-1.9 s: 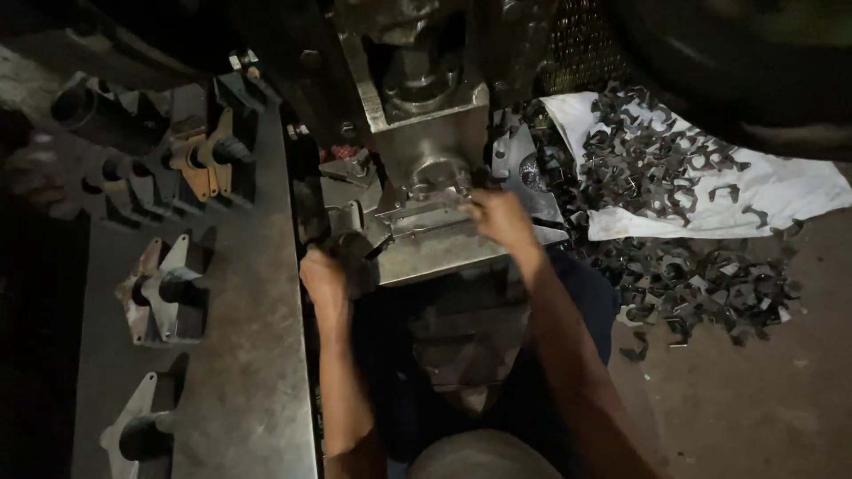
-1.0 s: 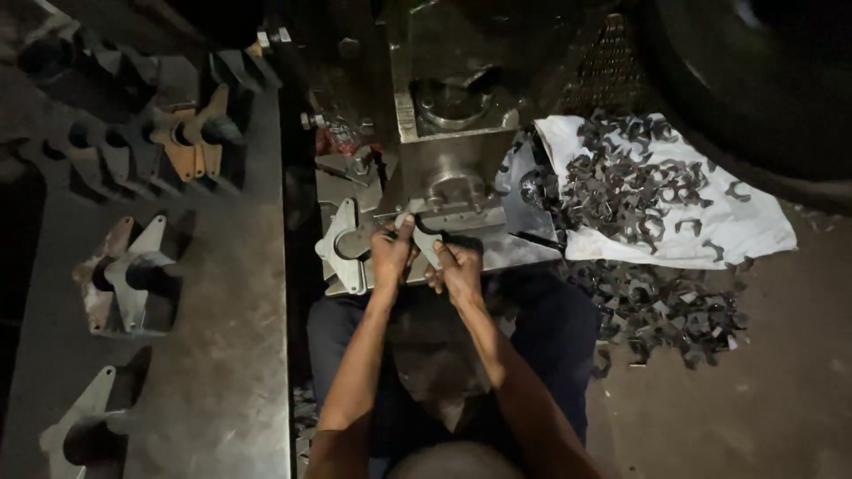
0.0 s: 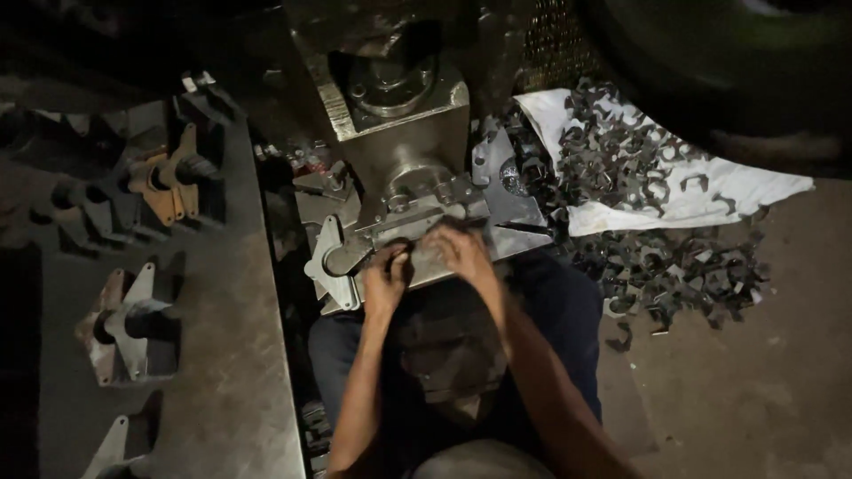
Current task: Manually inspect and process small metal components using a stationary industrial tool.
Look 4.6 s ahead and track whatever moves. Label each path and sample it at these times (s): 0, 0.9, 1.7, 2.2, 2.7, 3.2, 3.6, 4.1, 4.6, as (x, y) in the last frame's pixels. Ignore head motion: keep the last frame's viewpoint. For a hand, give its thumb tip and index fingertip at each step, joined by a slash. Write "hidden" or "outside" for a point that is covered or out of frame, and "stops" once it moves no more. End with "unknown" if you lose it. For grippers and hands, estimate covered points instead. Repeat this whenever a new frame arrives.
gray notched metal plate: (324, 265) (326, 262) (326, 268) (399, 249) (396, 238) (409, 247) (404, 248) (419, 233) (414, 229)
left hand: (401, 254)/(402, 246) (319, 265)/(310, 282) (302, 267)/(301, 272) (395, 255)/(394, 272) (394, 268)/(392, 268) (404, 263)/(388, 247) (388, 239)/(389, 230) (360, 264)/(357, 256) (322, 267)/(309, 284)
right hand: (440, 241)/(430, 238) (446, 231)/(438, 211) (520, 216)/(494, 233) (420, 270)/(414, 284) (413, 247)/(411, 264) (439, 239)/(418, 266) (453, 237)/(434, 229) (443, 242)/(430, 237) (437, 232)/(442, 211)

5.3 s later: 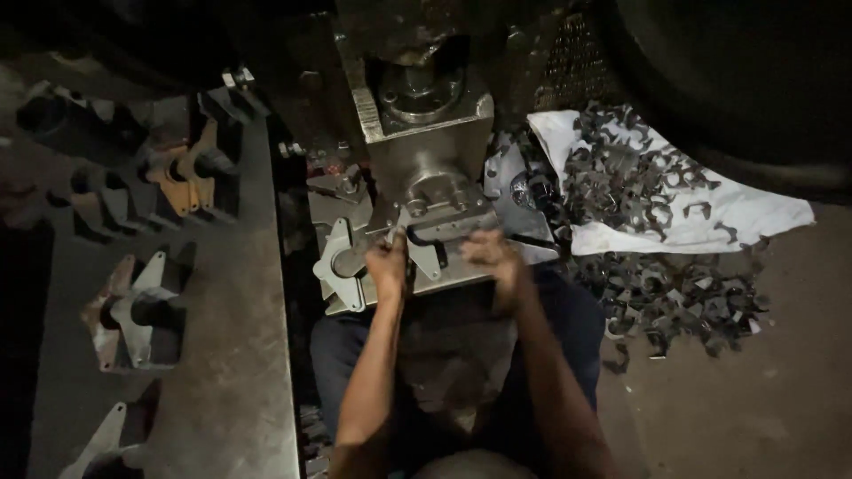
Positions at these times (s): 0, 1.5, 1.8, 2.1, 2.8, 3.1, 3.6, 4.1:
gray notched metal plate: (413, 247) (431, 244) (432, 229) (426, 225) hidden hidden hidden hidden
gray notched metal plate: (332, 266) (332, 266) (341, 246) (330, 248) (407, 244) (414, 239) (423, 251) (425, 254)
left hand: (402, 230)/(401, 254) (424, 247)/(427, 240) (358, 261)/(343, 251) (326, 260)/(307, 280) (402, 233)/(403, 248) (402, 224)/(402, 241) (418, 281)/(403, 266) (409, 238)/(409, 236)
right hand: (498, 231)/(476, 230) (445, 250)/(436, 245) (454, 246)/(440, 240) (448, 233)/(461, 203) (528, 219)/(492, 221) (429, 247)/(424, 257) (448, 241)/(436, 255) (467, 246)/(450, 239)

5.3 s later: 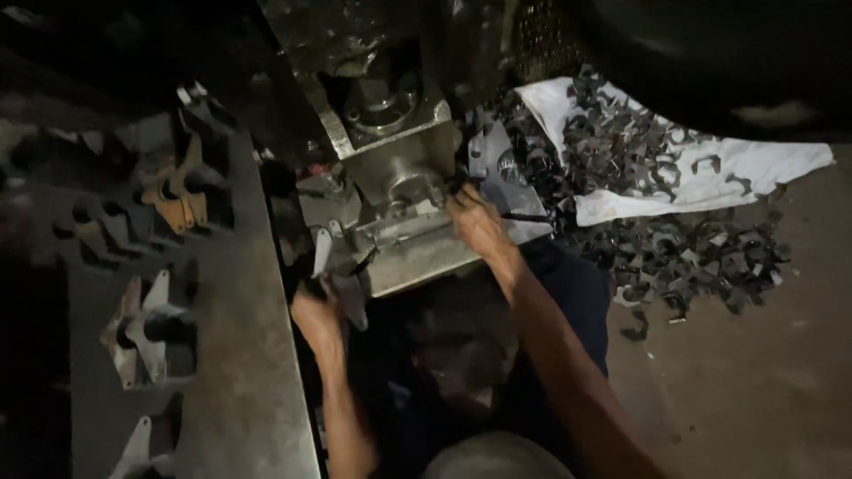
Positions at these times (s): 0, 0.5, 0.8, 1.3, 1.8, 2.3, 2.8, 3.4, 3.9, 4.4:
gray notched metal plate: (335, 282) (399, 235) (401, 233) (407, 222) (412, 227) (417, 217) (440, 193) hidden hidden hidden
gray notched metal plate: hidden (321, 263) (321, 263) (321, 263) (321, 263) (329, 263) (336, 270) (402, 229) (406, 227) (419, 219)
left hand: (322, 276)/(325, 288) (385, 218)/(390, 237) (386, 223)/(391, 244) (413, 247)/(393, 226) (399, 233)/(401, 226) (320, 273)/(299, 281) (319, 271)/(316, 281) (385, 215)/(390, 237) (410, 266)/(405, 268) (403, 238)/(397, 221)
right hand: (456, 210)/(450, 195) (430, 244)/(423, 248) (420, 241)/(417, 252) (455, 211)/(426, 235) (434, 251)/(427, 253) (437, 229)/(424, 227) (462, 208)/(450, 187) (435, 239)/(427, 244) (421, 230)/(423, 236) (453, 219)/(440, 212)

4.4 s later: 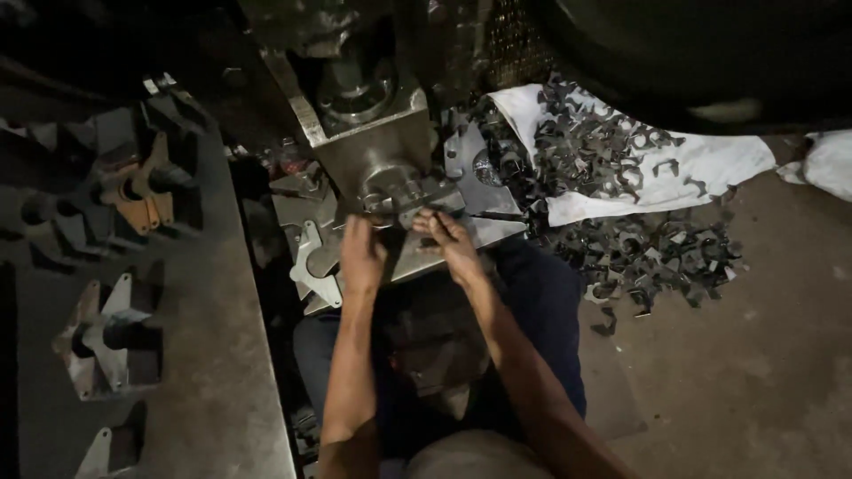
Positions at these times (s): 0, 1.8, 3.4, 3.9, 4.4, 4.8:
gray notched metal plate: (309, 266) hidden hidden hidden hidden (389, 251)
right hand: (430, 222)/(418, 215) (489, 167)/(467, 169) (413, 233)/(411, 238) (435, 226)/(431, 233) (382, 280)/(382, 277) (410, 259)/(401, 273)

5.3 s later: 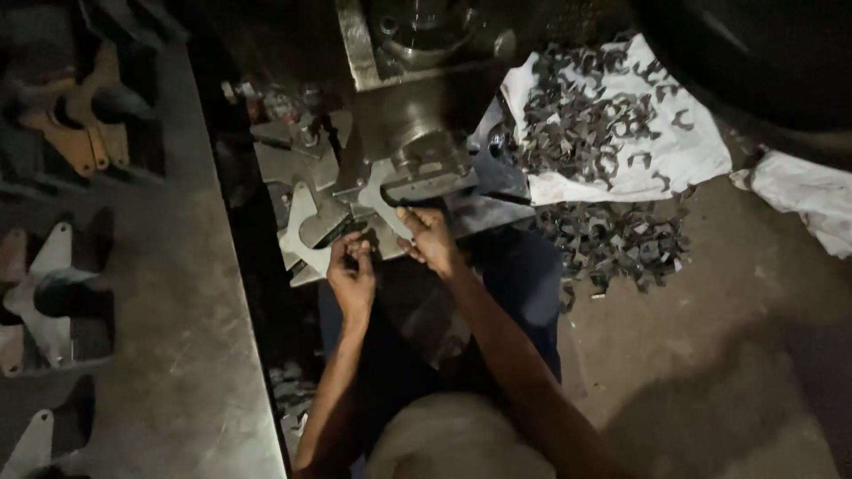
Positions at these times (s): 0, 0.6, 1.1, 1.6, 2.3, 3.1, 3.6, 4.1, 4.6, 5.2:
gray notched metal plate: (379, 201) (372, 197) (384, 188) (404, 211) (412, 184) (431, 177) hidden hidden hidden hidden
gray notched metal plate: (298, 236) (298, 236) (298, 236) (298, 236) (298, 236) (320, 255) (381, 200) (384, 198) (406, 199) (409, 188)
left hand: (366, 242)/(362, 234) (381, 243)/(370, 238) (372, 197)/(363, 190) (395, 203)/(400, 195) (310, 234)/(285, 256) (308, 251)/(307, 253) (368, 185)/(368, 206) (381, 225)/(379, 237) (399, 209)/(394, 189) (397, 221)/(398, 219)
right hand: (400, 208)/(397, 228) (387, 204)/(387, 209) (427, 210)/(407, 200) (428, 224)/(420, 222) (435, 205)/(425, 198) (439, 183)/(444, 165) (470, 185)/(448, 195) (406, 211)/(403, 220) (452, 195)/(430, 206) (421, 201)/(414, 198)

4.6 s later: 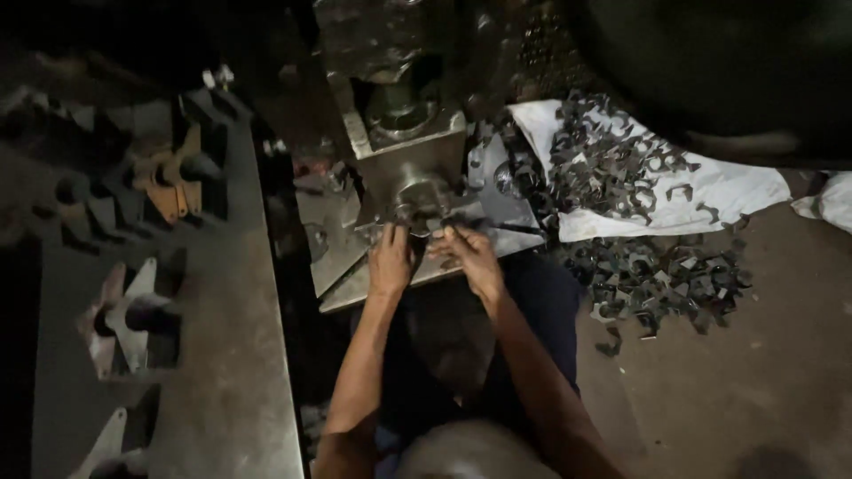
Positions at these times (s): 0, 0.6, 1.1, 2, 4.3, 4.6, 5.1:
stack of gray metal plates: (105, 448) (105, 448) (105, 448) (105, 448) (314, 318) (346, 301) hidden
left hand: (408, 242)/(403, 224) (406, 252)/(408, 251) (398, 263)/(397, 262) (347, 355)/(338, 335) (319, 291)/(312, 289) (346, 294)/(326, 298) (375, 225)/(358, 218)
right hand: (451, 225)/(434, 238) (428, 235)/(422, 232) (434, 232)/(426, 214) (532, 205)/(510, 207) (352, 367)/(369, 352) (363, 348)/(370, 346) (413, 238)/(410, 236)

